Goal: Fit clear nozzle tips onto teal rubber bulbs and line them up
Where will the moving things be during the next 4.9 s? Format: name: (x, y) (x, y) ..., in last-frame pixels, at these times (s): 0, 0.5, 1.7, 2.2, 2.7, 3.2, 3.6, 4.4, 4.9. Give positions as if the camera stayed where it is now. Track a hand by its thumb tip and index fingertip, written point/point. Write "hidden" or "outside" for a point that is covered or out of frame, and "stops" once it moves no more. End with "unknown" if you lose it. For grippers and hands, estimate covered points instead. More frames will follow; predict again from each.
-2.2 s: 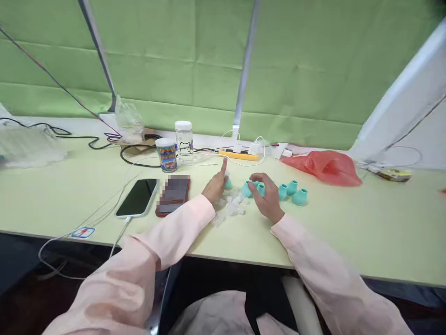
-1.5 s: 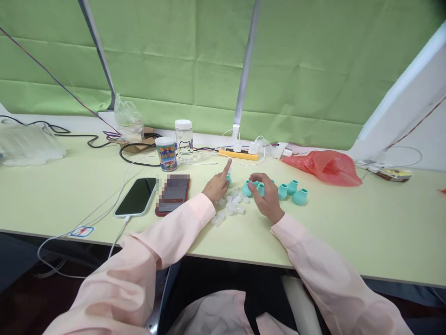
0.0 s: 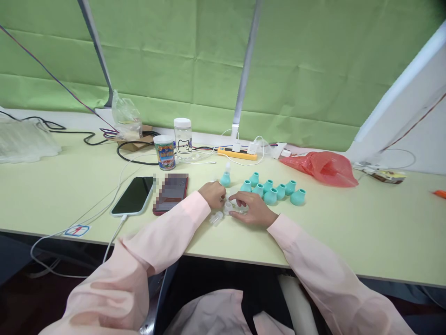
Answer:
teal rubber bulb: (270, 197) (270, 197) (270, 197) (270, 197) (270, 197) (270, 197) (269, 198) (264, 185) (258, 191)
clear nozzle tip: (232, 207) (233, 203) (242, 191) (245, 188) (245, 186) (242, 191) (240, 189) stops
left hand: (222, 201)/(222, 202) (221, 201)/(223, 204) (239, 193)/(240, 187) (240, 196)/(246, 177) (241, 190)/(240, 177) (239, 189)/(237, 186) (239, 187)/(237, 184) (238, 187)/(240, 183) (239, 184)/(240, 184)
right hand: (233, 212)/(230, 202) (233, 207)/(233, 203) (237, 198)/(237, 193) (241, 191)/(241, 190) (243, 189)/(241, 187) (243, 198)/(243, 178) (270, 189)/(278, 190) (267, 188)/(274, 182) (250, 193)/(249, 185)

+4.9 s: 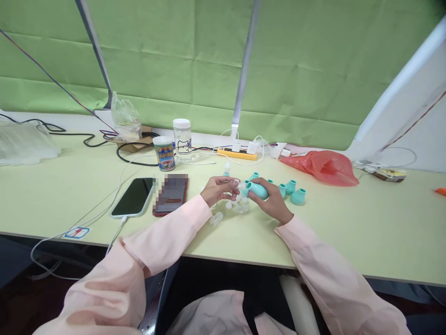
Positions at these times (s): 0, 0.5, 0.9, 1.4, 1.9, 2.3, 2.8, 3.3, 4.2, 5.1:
teal rubber bulb: (258, 191) (255, 196) (253, 199) (252, 198) (253, 194) (251, 196) (252, 196) (252, 197) (252, 198) (251, 201)
clear nozzle tip: (240, 186) (243, 190) (242, 195) (241, 196) (243, 189) (243, 190) (244, 191) (242, 191) stops
clear plastic cap: hidden hidden hidden hidden hidden hidden (226, 192) (230, 180) (234, 184) (234, 183)
left hand: (238, 184)/(240, 184) (241, 190)/(240, 188) (244, 194)/(240, 193) (245, 200)/(244, 195) (227, 170)/(231, 167) (217, 185)/(213, 184) (222, 196)/(228, 193) (235, 186)/(235, 177) (235, 183)/(233, 183) (235, 182)/(233, 183)
right hand: (250, 193)/(249, 185) (249, 197)/(248, 192) (250, 199)/(248, 195) (245, 205)/(246, 201) (243, 196)/(244, 195) (243, 199)/(243, 196) (243, 199)/(243, 197) (242, 200)/(243, 196) (243, 198)/(242, 195) (243, 196)/(243, 201)

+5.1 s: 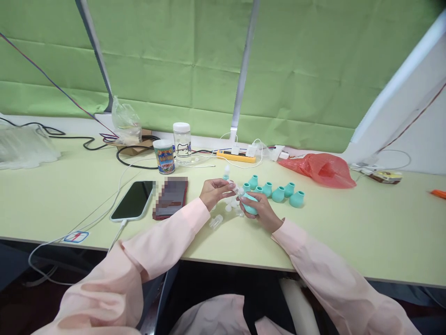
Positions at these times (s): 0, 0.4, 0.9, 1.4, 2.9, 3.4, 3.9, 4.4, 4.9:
teal rubber bulb: (250, 204) (246, 204) (279, 167) (274, 179) stops
clear nozzle tip: (240, 192) (239, 190) (280, 156) (276, 172) stops
clear plastic cap: (234, 187) (235, 184) (280, 150) (278, 168) stops
clear nozzle tip: hidden hidden hidden hidden (233, 208) (236, 198) (239, 195) stops
left hand: (235, 186)/(233, 186) (235, 184)/(238, 181) (231, 194)/(232, 192) (229, 208)/(232, 200) (221, 198)/(220, 196) (230, 189)/(229, 190) (236, 195)/(238, 193) (239, 191)/(241, 190) (239, 199)/(240, 192)
right hand: (242, 199)/(242, 204) (245, 197)/(241, 197) (278, 162)/(281, 161) (273, 176)/(280, 172) (240, 214)/(231, 210) (242, 199)/(233, 194) (241, 195)/(236, 193) (243, 197)/(239, 195) (242, 194)/(240, 197)

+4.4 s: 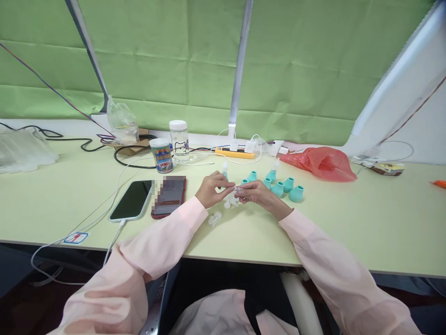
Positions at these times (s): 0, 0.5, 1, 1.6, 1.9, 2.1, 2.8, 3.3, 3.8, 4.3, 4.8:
teal rubber bulb: hidden hidden hidden hidden hidden hidden (256, 192) (252, 187) (249, 191) (246, 195) (246, 197)
clear nozzle tip: (237, 190) (235, 191) (235, 189) (236, 187) (235, 186) (235, 187) (231, 183) (235, 184) (237, 189) (234, 194) (235, 196)
left hand: (235, 188)/(237, 186) (236, 197)/(236, 188) (236, 195)/(237, 188) (237, 192)/(239, 185) (237, 192)/(238, 184) (236, 191)/(238, 185) (233, 189)/(232, 178) (235, 189)/(234, 180) (235, 194)/(234, 187) (235, 199)/(233, 190) (237, 202)/(237, 193)
right hand: (239, 193)/(235, 192) (239, 191)/(236, 194) (239, 190)/(234, 191) (239, 187)/(234, 188) (239, 186)/(233, 186) (239, 185)/(232, 185) (253, 192)/(260, 188) (250, 193)/(255, 183) (245, 193)/(245, 189) (243, 198)/(242, 195) (242, 207)/(242, 203)

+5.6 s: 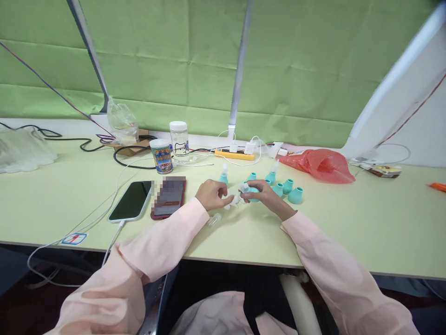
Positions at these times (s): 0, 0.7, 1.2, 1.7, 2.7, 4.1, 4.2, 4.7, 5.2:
teal rubber bulb: (252, 193) (251, 195) (250, 193) (246, 194) (244, 199) (247, 194) (236, 178) (197, 183) (196, 183)
clear nozzle tip: (243, 188) (241, 194) (240, 191) (237, 187) (235, 188) (238, 184) (224, 167) (197, 171) (196, 172)
clear plastic cap: (231, 199) (229, 194) (230, 184) (232, 184) (231, 186) (232, 177) (217, 163) (197, 166) (196, 166)
left hand: (234, 199)/(229, 196) (229, 199)/(228, 194) (234, 184)/(228, 182) (231, 181)/(224, 184) (230, 182)/(224, 185) (237, 183)/(240, 177) (228, 173)/(230, 167) (200, 172)/(200, 164) (210, 170)/(211, 157)
right hand: (244, 197)/(244, 196) (242, 202)/(241, 199) (240, 197)/(241, 195) (236, 195)/(237, 194) (235, 192)/(235, 198) (237, 192)/(237, 192) (238, 192)/(240, 184) (240, 198)/(236, 197) (242, 199)/(238, 197)

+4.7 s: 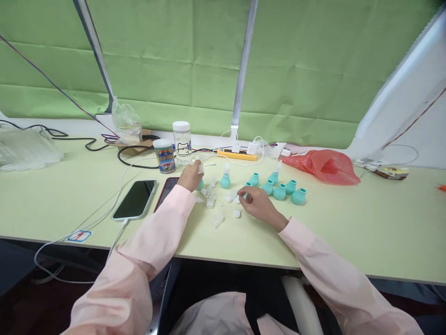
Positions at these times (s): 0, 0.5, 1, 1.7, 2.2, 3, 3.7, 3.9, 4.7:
clear nozzle tip: (238, 199) (239, 199) (241, 196) (240, 195) (238, 190) (238, 189) (240, 187) (240, 186) (236, 189)
left hand: (202, 172)/(203, 164) (213, 170)/(214, 158) (223, 203)/(225, 201) (222, 199)/(223, 200) (232, 189)/(230, 184) (235, 189)/(237, 184) (235, 194)/(241, 181) (238, 196)/(241, 181) (237, 194)/(237, 188)
right hand: (242, 198)/(238, 197) (244, 200)/(240, 198) (239, 200)/(238, 190) (235, 195)/(235, 191) (241, 190)/(236, 184) (243, 190)/(244, 185) (247, 187)/(246, 180) (246, 187)/(245, 179) (241, 192)/(239, 186)

